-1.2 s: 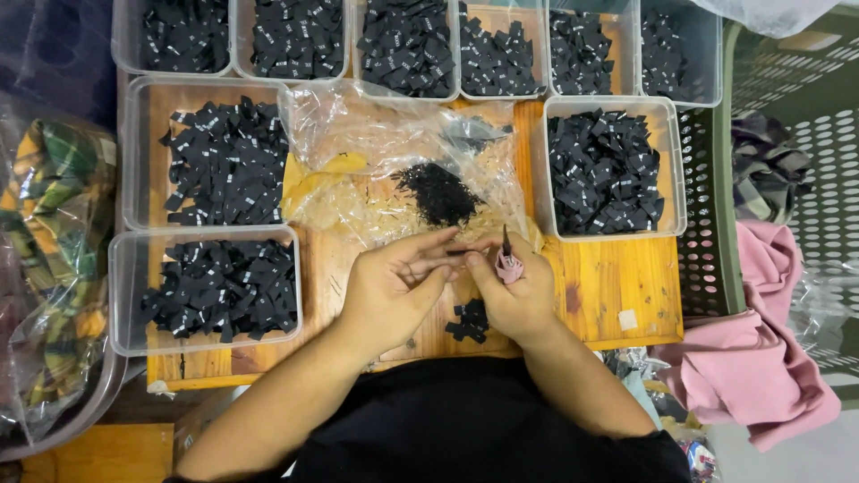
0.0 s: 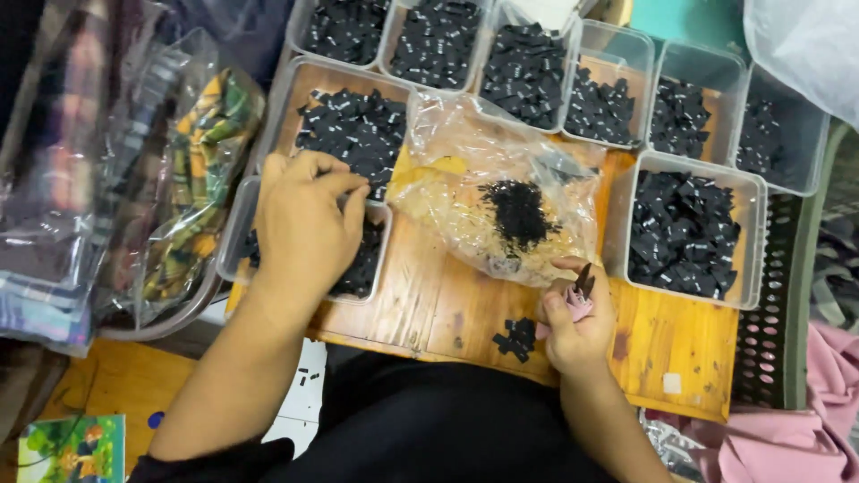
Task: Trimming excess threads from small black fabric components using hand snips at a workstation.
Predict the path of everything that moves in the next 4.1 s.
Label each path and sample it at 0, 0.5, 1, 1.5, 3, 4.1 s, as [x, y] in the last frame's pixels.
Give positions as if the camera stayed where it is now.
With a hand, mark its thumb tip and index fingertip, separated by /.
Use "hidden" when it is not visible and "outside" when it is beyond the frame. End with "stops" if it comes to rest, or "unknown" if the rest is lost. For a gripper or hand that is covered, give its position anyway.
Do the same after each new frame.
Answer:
pink-handled thread snips: [580, 295] [598, 295] [620, 293] [615, 293] [583, 301] [576, 286]
small black fabric label: hidden hidden hidden hidden [540, 285] [544, 268]
left hand: [358, 188]/[360, 186] [464, 251]/[471, 241] [516, 323]/[519, 312] [516, 324]/[513, 321] [538, 279]/[547, 284] [539, 278]/[546, 266]
right hand: [553, 295]/[560, 264] [574, 292]/[570, 267] [599, 289]/[595, 266] [596, 291]/[590, 266] [546, 288]/[545, 282] [546, 285]/[546, 269]

